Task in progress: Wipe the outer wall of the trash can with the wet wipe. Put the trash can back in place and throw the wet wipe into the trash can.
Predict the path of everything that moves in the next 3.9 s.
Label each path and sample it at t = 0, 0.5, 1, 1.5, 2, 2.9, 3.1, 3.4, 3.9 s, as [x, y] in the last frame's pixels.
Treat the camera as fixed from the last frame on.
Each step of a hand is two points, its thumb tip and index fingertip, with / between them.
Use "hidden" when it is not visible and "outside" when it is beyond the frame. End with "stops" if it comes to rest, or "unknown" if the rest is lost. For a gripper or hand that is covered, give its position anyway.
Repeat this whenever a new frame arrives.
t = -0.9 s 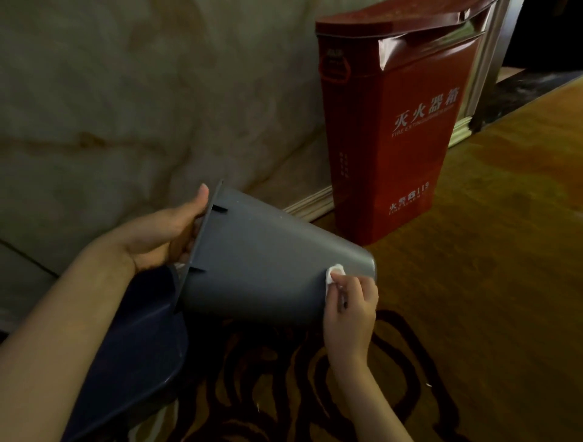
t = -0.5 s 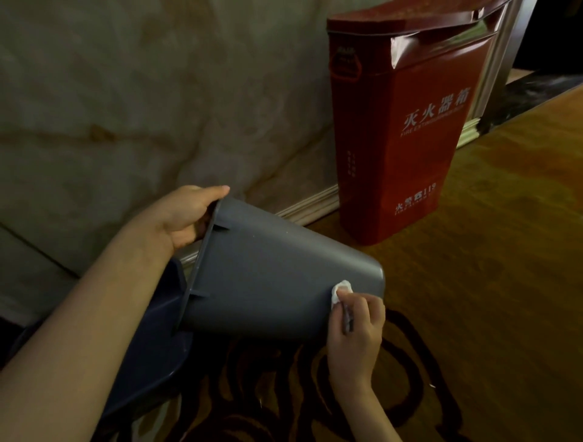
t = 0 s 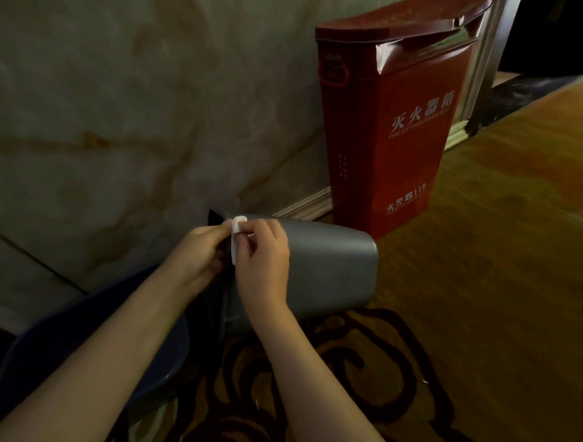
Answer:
gray plastic trash can: [296, 270] [286, 265] [286, 262] [288, 266] [284, 264] [254, 249] [250, 249] [247, 246] [240, 229]
white wet wipe: [238, 230] [366, 256] [304, 255] [365, 257] [382, 275] [323, 227] [302, 212] [237, 197] [227, 256]
left hand: [238, 219]/[250, 228] [243, 225]/[262, 242] [249, 214]/[262, 228] [244, 211]/[255, 224] [240, 199]/[244, 218] [204, 256]/[204, 251] [194, 262]/[197, 256] [201, 271]/[204, 268] [147, 255]/[138, 260]
right hand: [243, 232]/[240, 227] [370, 256]/[371, 252] [307, 259]/[303, 255] [368, 258]/[368, 256] [387, 269]/[384, 273] [329, 228]/[325, 221] [312, 212]/[306, 205] [243, 191]/[242, 193] [229, 223]/[229, 215]

